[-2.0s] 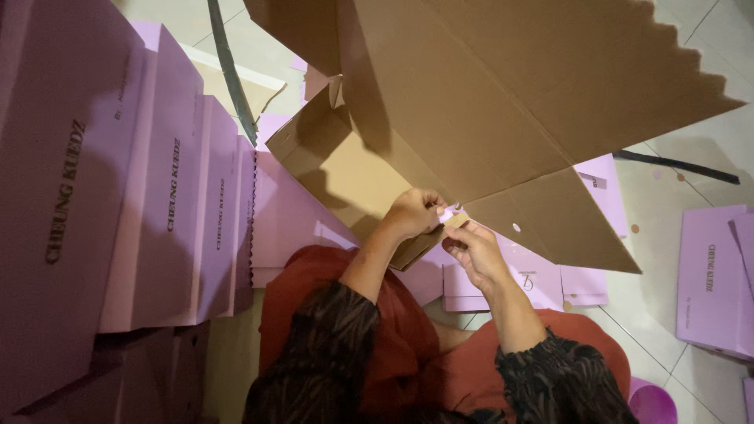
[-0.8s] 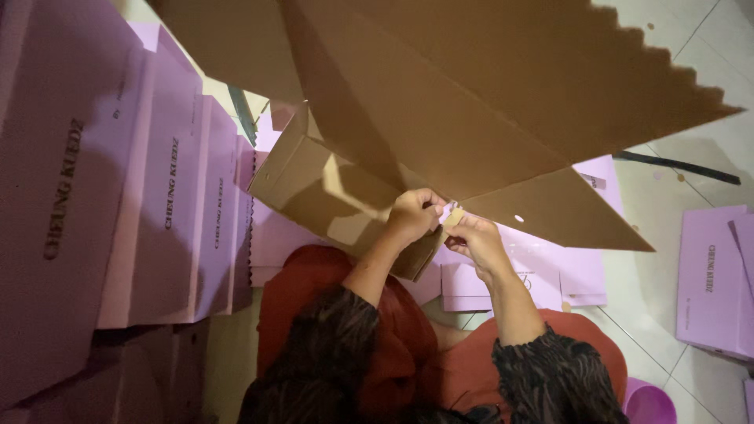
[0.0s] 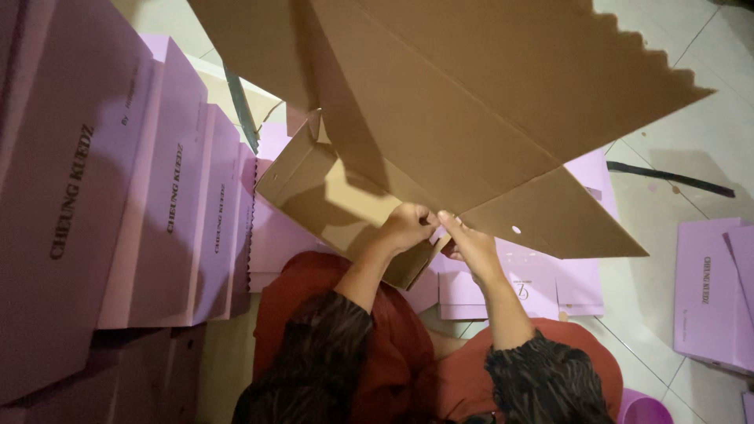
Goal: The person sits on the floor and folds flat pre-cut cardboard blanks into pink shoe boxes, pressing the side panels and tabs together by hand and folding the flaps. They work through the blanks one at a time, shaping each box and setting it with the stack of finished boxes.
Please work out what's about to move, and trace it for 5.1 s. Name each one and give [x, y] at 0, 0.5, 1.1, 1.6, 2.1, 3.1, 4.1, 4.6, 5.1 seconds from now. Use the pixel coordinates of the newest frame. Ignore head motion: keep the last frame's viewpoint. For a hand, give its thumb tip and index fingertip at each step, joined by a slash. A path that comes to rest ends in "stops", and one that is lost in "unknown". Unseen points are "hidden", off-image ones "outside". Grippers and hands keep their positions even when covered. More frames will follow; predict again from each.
pink cardboard shoe box with brown interior: [418, 144] [418, 148] [414, 149] [412, 147] [417, 140] [447, 135] [523, 191] [551, 212] [574, 216]
left hand: [434, 226]/[431, 230] [437, 226]/[432, 227] [434, 227]/[433, 223] [445, 252]/[434, 242] [443, 234]/[439, 233] unknown
right hand: [445, 219]/[444, 232] [445, 229]/[439, 239] [444, 233]/[442, 246] [444, 230]/[442, 243] [448, 218]/[440, 227] [455, 247]/[461, 242] [591, 223]/[595, 211] [447, 232]/[444, 215] [510, 232]/[510, 215]

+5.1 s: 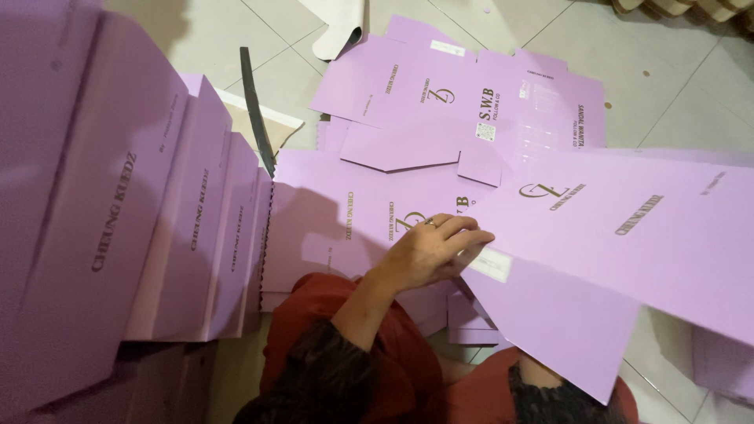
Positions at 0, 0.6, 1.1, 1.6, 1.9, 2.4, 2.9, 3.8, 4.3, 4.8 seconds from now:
pink cardboard shoe box with brown interior: [577, 241] [565, 225] [582, 268] [589, 275] [594, 264] [591, 247] [561, 211] [540, 195] [527, 188] [517, 185]
left hand: [466, 264]/[490, 235] [457, 227]/[453, 224] [472, 254]/[480, 234] [486, 268]/[488, 219] [479, 254]/[487, 214] [466, 237]/[490, 209] [455, 217]/[461, 196] [440, 275]/[460, 235] [436, 293]/[456, 244] [480, 262]/[453, 224]
right hand: [515, 257]/[515, 240] [463, 275]/[457, 262] [451, 269]/[452, 252] [468, 276]/[457, 259] [472, 277]/[467, 266] [469, 284]/[458, 264] [460, 280]/[465, 272] [484, 272]/[475, 243] [506, 287]/[488, 263] [528, 301]/[508, 278]

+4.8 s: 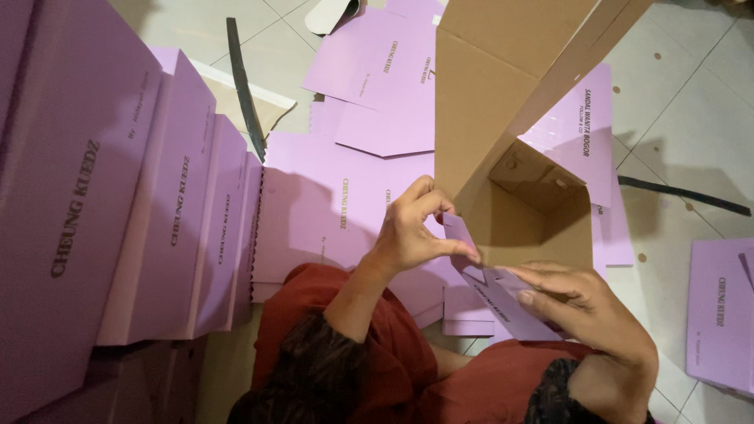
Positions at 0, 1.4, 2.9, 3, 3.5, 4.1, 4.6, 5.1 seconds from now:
pink cardboard shoe box with brown interior: [518, 177] [567, 205] [583, 237] [588, 237] [573, 219] [536, 163] [529, 150] [483, 130]
left hand: [478, 258]/[450, 217] [467, 249]/[485, 199] [474, 250]/[450, 219] [477, 249]/[453, 219] [488, 258]/[478, 206] [474, 224]/[451, 198] [456, 242]/[456, 228] [437, 206]/[436, 200]
right hand: [525, 298]/[506, 273] [484, 266]/[485, 250] [471, 236]/[482, 220] [478, 236]/[487, 220] [498, 271]/[501, 250] [477, 256]/[478, 253] [469, 242]/[477, 235] [470, 223]/[482, 220]

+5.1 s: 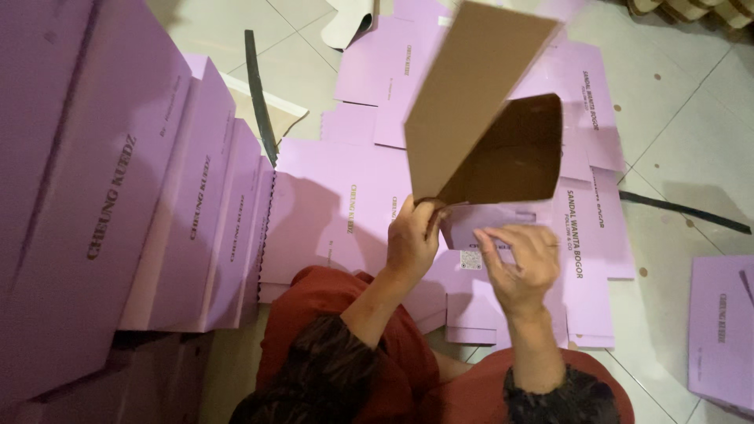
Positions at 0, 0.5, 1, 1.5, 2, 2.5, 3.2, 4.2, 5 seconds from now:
pink cardboard shoe box with brown interior: [489, 141] [449, 145] [471, 151] [440, 147] [489, 153] [490, 154] [493, 160] [498, 162] [467, 153]
left hand: [443, 213]/[442, 207] [452, 228]/[454, 219] [449, 240]/[449, 236] [444, 239]/[446, 230] [445, 235]/[449, 228] [445, 234]/[444, 233] [443, 233]/[445, 230] [440, 235]/[448, 222] [434, 221]/[434, 216]
right hand: [474, 229]/[486, 226] [464, 229]/[478, 231] [466, 234]/[463, 240] [479, 227]/[474, 235] [475, 238]/[465, 239] [470, 238]/[459, 239] [459, 241]/[450, 239] [455, 239]/[449, 237] [441, 234]/[438, 236]

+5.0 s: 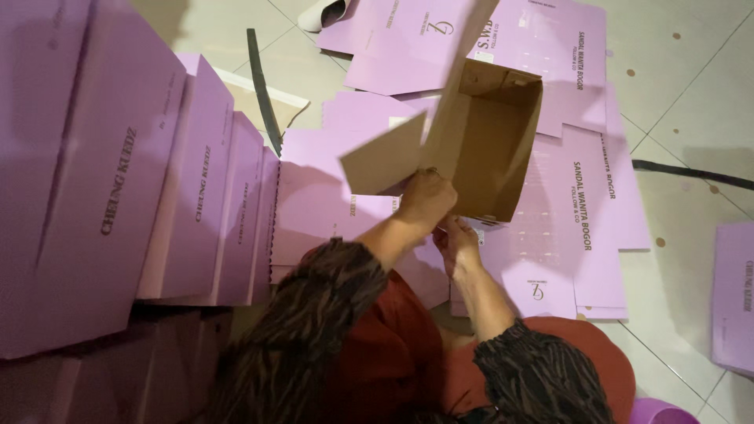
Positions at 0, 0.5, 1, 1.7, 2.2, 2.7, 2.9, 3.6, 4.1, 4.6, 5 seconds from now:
pink cardboard shoe box with brown interior: [465, 130] [425, 116] [410, 115] [411, 118] [405, 118] [395, 119] [395, 122] [410, 121] [465, 122] [544, 165] [537, 189]
left hand: [436, 200]/[435, 195] [432, 192]/[436, 187] [441, 197]/[443, 190] [449, 198]/[449, 190] [450, 198]/[451, 193] [449, 200]/[444, 193] [458, 207]/[445, 197] [462, 204]/[455, 200] [463, 207]/[466, 202] [453, 247]/[458, 232] [438, 234]/[434, 243]
right hand: [445, 213]/[443, 215] [439, 212]/[436, 216] [455, 208]/[448, 214] [452, 207]/[447, 215] [453, 211]/[448, 214] [451, 210]/[448, 217] [451, 210]/[447, 217] [454, 214]/[452, 217] [460, 219]/[455, 225] [466, 231]/[460, 230] [447, 238]/[442, 237]

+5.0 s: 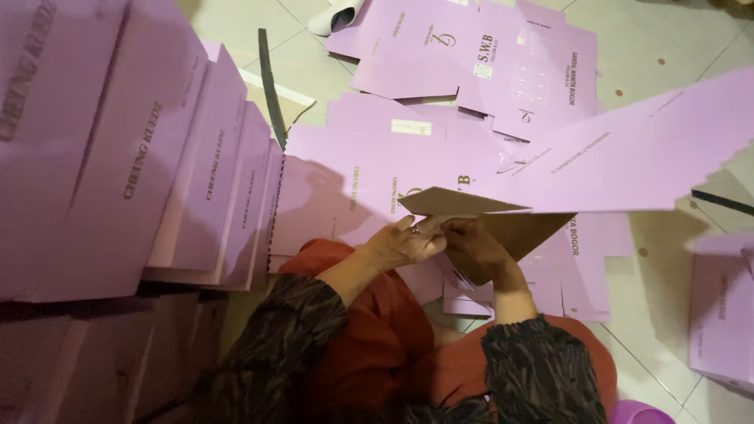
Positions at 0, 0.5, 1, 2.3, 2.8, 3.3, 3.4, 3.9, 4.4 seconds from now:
pink cardboard shoe box with brown interior: [530, 194] [508, 197] [519, 201] [507, 169] [531, 197] [482, 177] [481, 184] [486, 201] [488, 202]
left hand: [435, 233]/[431, 241] [432, 234]/[431, 234] [427, 231]/[423, 235] [422, 234]/[430, 223] [437, 209]/[433, 175] [377, 168]/[394, 178] [376, 172]/[394, 183] [390, 180]/[396, 179] [378, 176]/[357, 146]
right hand: [442, 238]/[438, 238] [440, 233]/[438, 230] [436, 236]/[431, 234] [439, 238]/[437, 231] [430, 230]/[428, 213] [679, 210]/[657, 200] [700, 213]/[655, 197] [610, 213]/[621, 181] [576, 205]/[603, 182]

